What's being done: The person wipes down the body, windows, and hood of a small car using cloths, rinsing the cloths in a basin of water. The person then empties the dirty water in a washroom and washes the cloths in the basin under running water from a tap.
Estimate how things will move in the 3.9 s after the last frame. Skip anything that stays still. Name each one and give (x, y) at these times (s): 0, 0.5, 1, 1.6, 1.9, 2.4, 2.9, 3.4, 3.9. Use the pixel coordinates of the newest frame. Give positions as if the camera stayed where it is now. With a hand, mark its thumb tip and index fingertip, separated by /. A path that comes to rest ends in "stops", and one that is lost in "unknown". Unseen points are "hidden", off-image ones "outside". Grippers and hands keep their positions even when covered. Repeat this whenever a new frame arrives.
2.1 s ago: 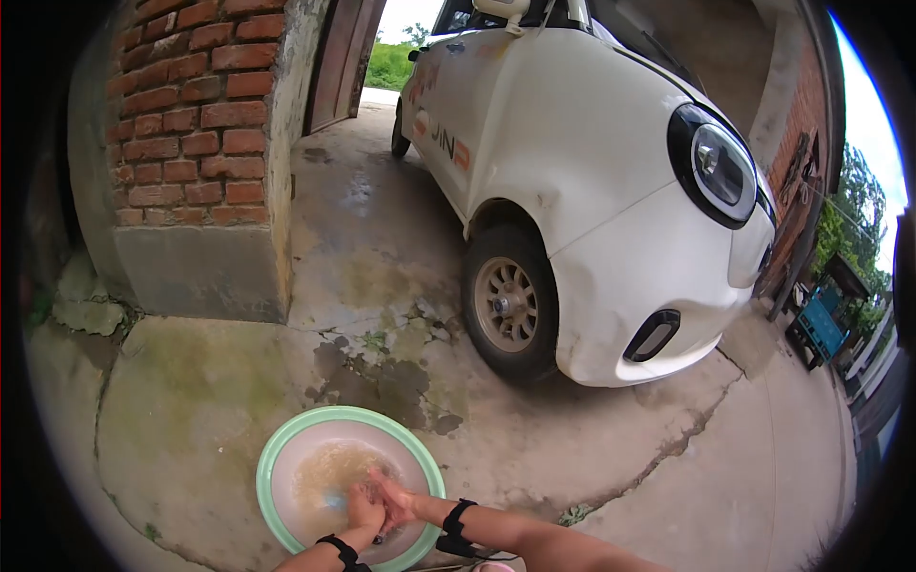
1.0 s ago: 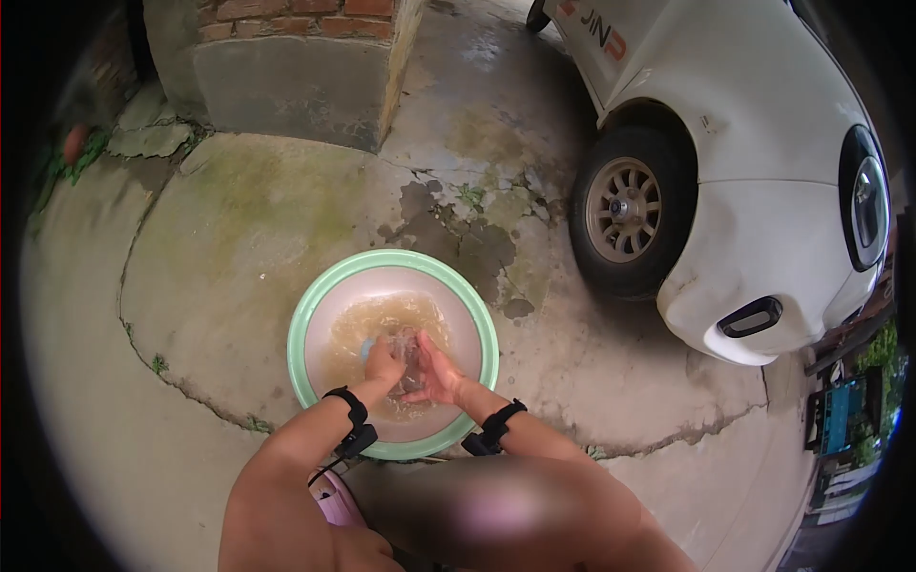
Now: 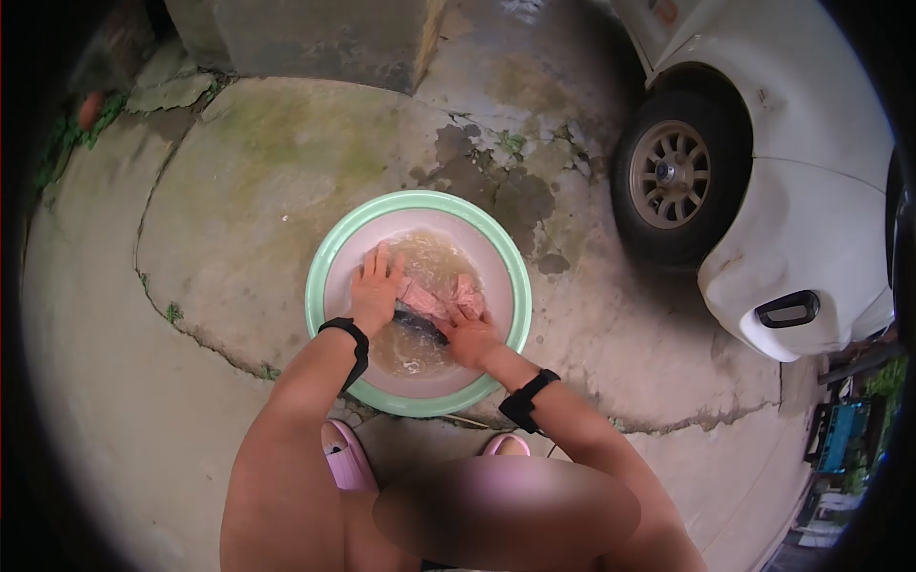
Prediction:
pink cloth: (434, 300) (441, 299) (453, 261) (433, 290) (427, 279) (466, 291) (422, 296) (471, 296) (410, 286)
dark gray cloth: (419, 323) (384, 310) (384, 310) (428, 319) (431, 302) (476, 300) (416, 331) (480, 311) (414, 314)
left hand: (394, 303)/(413, 267) (442, 320)/(439, 288) (414, 224)/(430, 219) (407, 307)/(418, 272) (419, 296)/(400, 264) (471, 270)/(460, 255) (394, 310)/(412, 280) (495, 289)/(479, 287) (385, 268)/(385, 249)
right hand: (450, 346)/(430, 316) (458, 294)/(447, 283) (498, 265)/(496, 253) (453, 327)/(439, 291) (449, 286)/(449, 276) (474, 259)/(451, 265) (436, 328)/(431, 292) (456, 264)/(434, 274) (438, 314)/(435, 302)

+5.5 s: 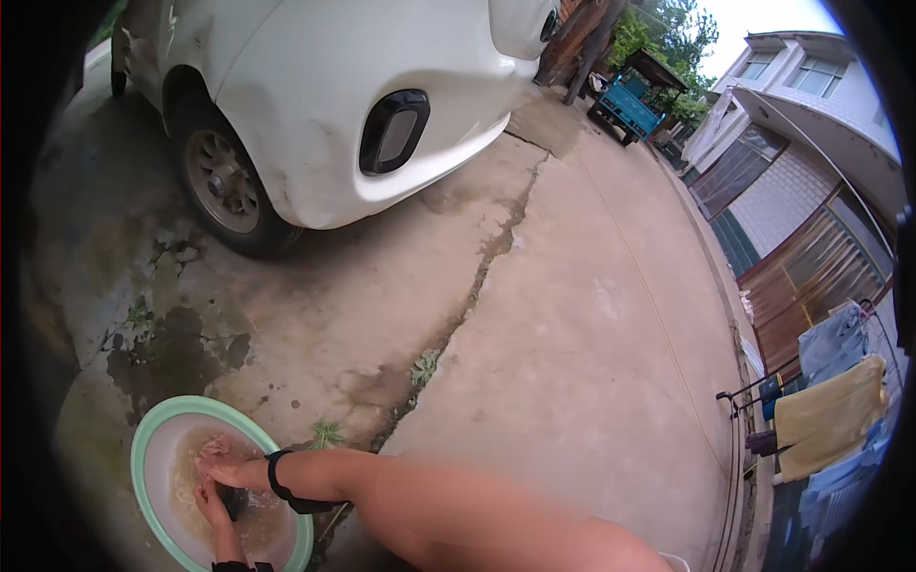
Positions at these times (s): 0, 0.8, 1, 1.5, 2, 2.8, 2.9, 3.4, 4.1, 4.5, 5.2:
pink cloth: (215, 458) (210, 493) (227, 496) (213, 463) (221, 483) (232, 481) (223, 484) (214, 486) (216, 478) (222, 484) (231, 478)
dark gray cloth: (230, 498) (225, 510) (237, 519) (229, 516) (219, 514) (176, 562) (169, 570) stops
left hand: (207, 477)/(203, 470) (195, 503)/(180, 488) (218, 512)/(200, 484) (213, 453)/(211, 457) (218, 504)/(193, 482) (199, 464)/(192, 465) (190, 476)/(184, 477) (217, 500)/(188, 487) (183, 479)/(181, 483) (218, 502)/(200, 486) (195, 457)/(194, 464)
right hand: (199, 464)/(203, 454) (231, 486)/(221, 471) (255, 495)/(228, 473) (196, 434)/(203, 458) (247, 485)/(226, 472) (201, 454)/(204, 471) (204, 462)/(210, 471) (234, 482)/(218, 462) (208, 456)/(209, 460) (246, 482)/(225, 461) (205, 455)/(203, 460)

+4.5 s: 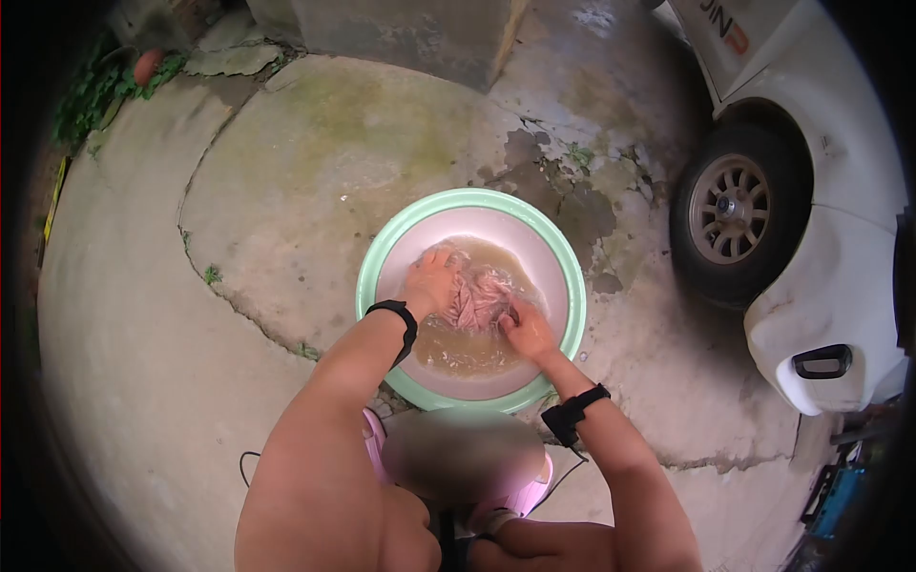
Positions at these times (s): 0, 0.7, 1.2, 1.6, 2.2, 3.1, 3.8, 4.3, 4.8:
pink cloth: (478, 299) (510, 320) (476, 300) (538, 316) (478, 295) (513, 286) (520, 278) (513, 291) (511, 289)
dark gray cloth: (479, 317) (479, 317) (479, 317) (479, 317) (489, 328) (552, 346) stops
left hand: (455, 296)/(462, 271) (523, 279)/(510, 276) (457, 309)/(466, 280) (555, 312)/(539, 304) (456, 296)/(467, 270) (505, 279)/(509, 259) (510, 291)/(520, 274) (502, 304)/(516, 244) (519, 277)/(526, 271)
right hand: (496, 328)/(502, 297) (523, 287)/(506, 280) (490, 339)/(492, 303) (542, 272)/(511, 270) (495, 324)/(502, 283) (520, 316)/(534, 286) (534, 299)/(540, 285) (521, 299)/(530, 296) (502, 306)/(510, 272)

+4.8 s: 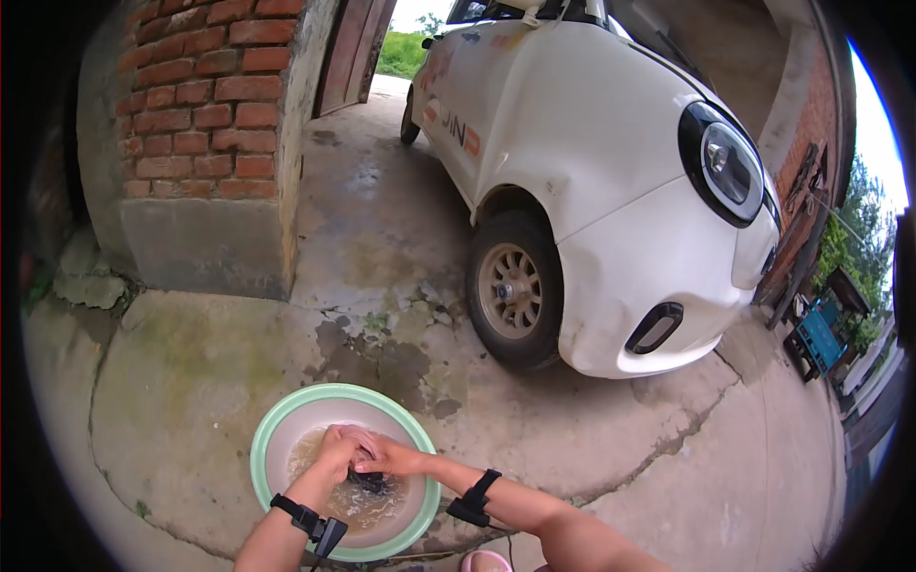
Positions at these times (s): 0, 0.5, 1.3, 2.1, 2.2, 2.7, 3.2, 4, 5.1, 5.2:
pink cloth: (359, 450) (376, 455) (337, 481) (358, 476) (355, 474) (363, 440) (360, 471) (315, 447) (378, 446) (371, 441)
dark gray cloth: (366, 479) (366, 479) (366, 479) (366, 479) (366, 479) (366, 479) (366, 479) (353, 473) (357, 412) (367, 411)
left hand: (360, 439)/(363, 433) (354, 455)/(377, 433) (361, 495)/(352, 496) (360, 479)/(354, 475) (360, 479)/(357, 475) (351, 454)/(352, 422) (352, 470)/(352, 462) (329, 466)/(328, 463) (359, 459)/(358, 443) (354, 453)/(351, 437)
right hand: (358, 465)/(354, 438) (364, 458)/(365, 459) (359, 479)/(347, 463) (371, 480)/(373, 477) (370, 475)/(370, 468) (363, 449)/(371, 452) (355, 483)/(358, 475) (373, 486)/(364, 472) (349, 419)/(341, 412) (350, 419)/(344, 410)

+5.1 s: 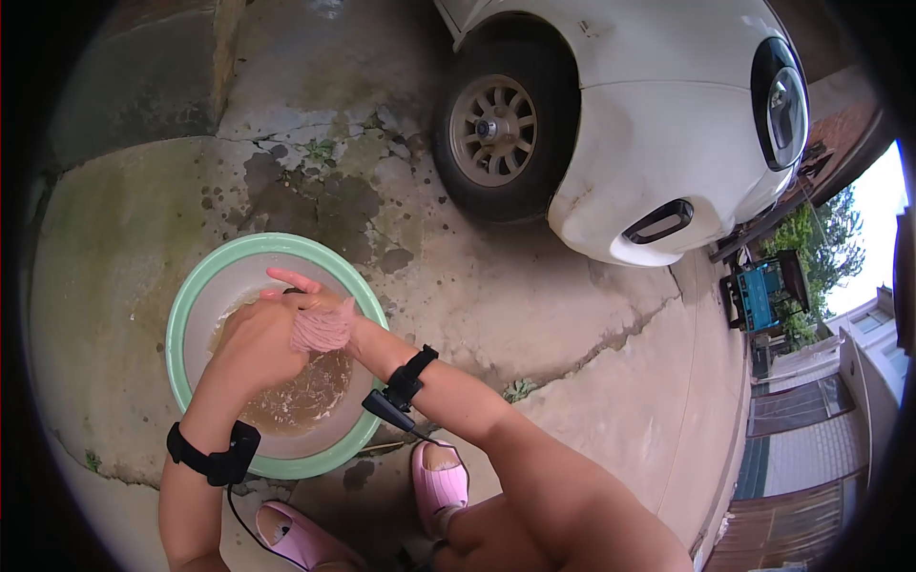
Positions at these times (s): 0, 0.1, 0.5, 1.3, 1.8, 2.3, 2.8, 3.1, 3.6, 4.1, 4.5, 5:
pink cloth: (321, 327) (312, 321) (330, 356) (328, 330) (248, 266) (245, 274) (257, 284) (257, 280) (225, 300) hidden hidden hidden
dark gray cloth: (293, 293) (308, 285) (300, 295) (276, 327) (279, 355) (283, 376) hidden hidden hidden hidden hidden hidden
left hand: (297, 349)/(294, 325) (290, 342)/(285, 317) (306, 373)/(296, 344) (305, 353)/(305, 303) (276, 266)/(270, 238) (258, 257)/(267, 239) (284, 274)/(285, 254) (292, 282)/(280, 280) (249, 280)/(243, 305) unknown
right hand: (280, 286)/(270, 276) (282, 284)/(274, 270) (265, 290)/(260, 303) (284, 281)/(269, 277) (277, 291)/(290, 327) (268, 305)/(259, 307) (268, 303)/(277, 335) (263, 332)/(278, 354) (302, 350)/(321, 369) (821, 392)/(807, 371) unknown

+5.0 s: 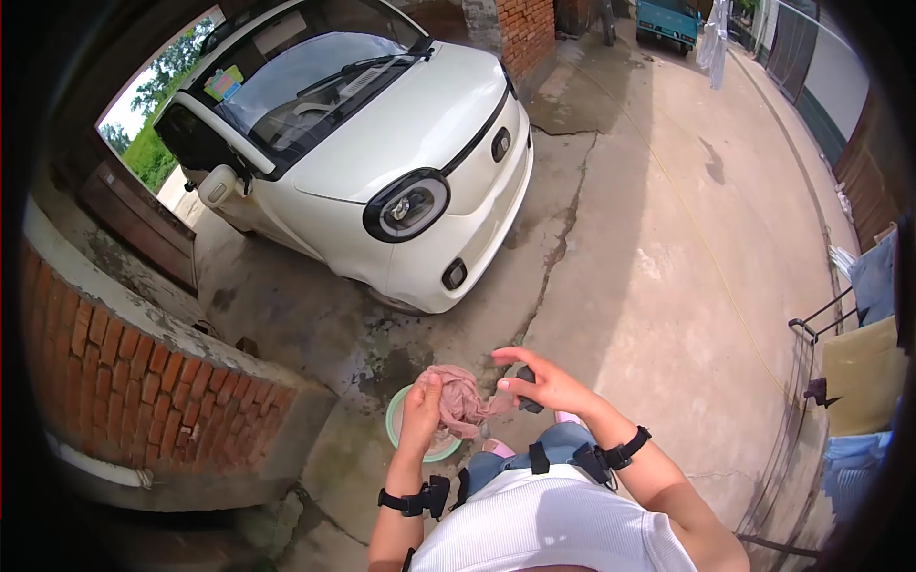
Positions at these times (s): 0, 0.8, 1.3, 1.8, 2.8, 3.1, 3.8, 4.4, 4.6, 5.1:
pink cloth: (458, 399) (572, 331) (531, 265) (469, 182) (380, 147) (432, 93) (397, 137) (410, 154) (472, 102) (425, 117)
dark gray cloth: (528, 389) (593, 320) (570, 234) (520, 148) (358, 187) (353, 230) (330, 223) (353, 159) (361, 160) (404, 111)
left hand: (436, 369)/(449, 378) (564, 327)/(558, 312) (487, 273)/(483, 264) (421, 191)/(420, 199) (341, 185)/(348, 188) (334, 230)/(340, 231) (312, 221)/(317, 223) (363, 152)/(355, 156) (370, 153)/(366, 158) (397, 102)/(400, 114)
right hand: (519, 376)/(506, 360) (584, 335)/(561, 302) (566, 244)/(559, 229) (506, 148)/(505, 147) (366, 164)/(352, 159) (414, 86)/(413, 78) (392, 142)/(381, 139) (417, 158)/(403, 152) (467, 102)/(460, 96) (430, 127)/(416, 126)

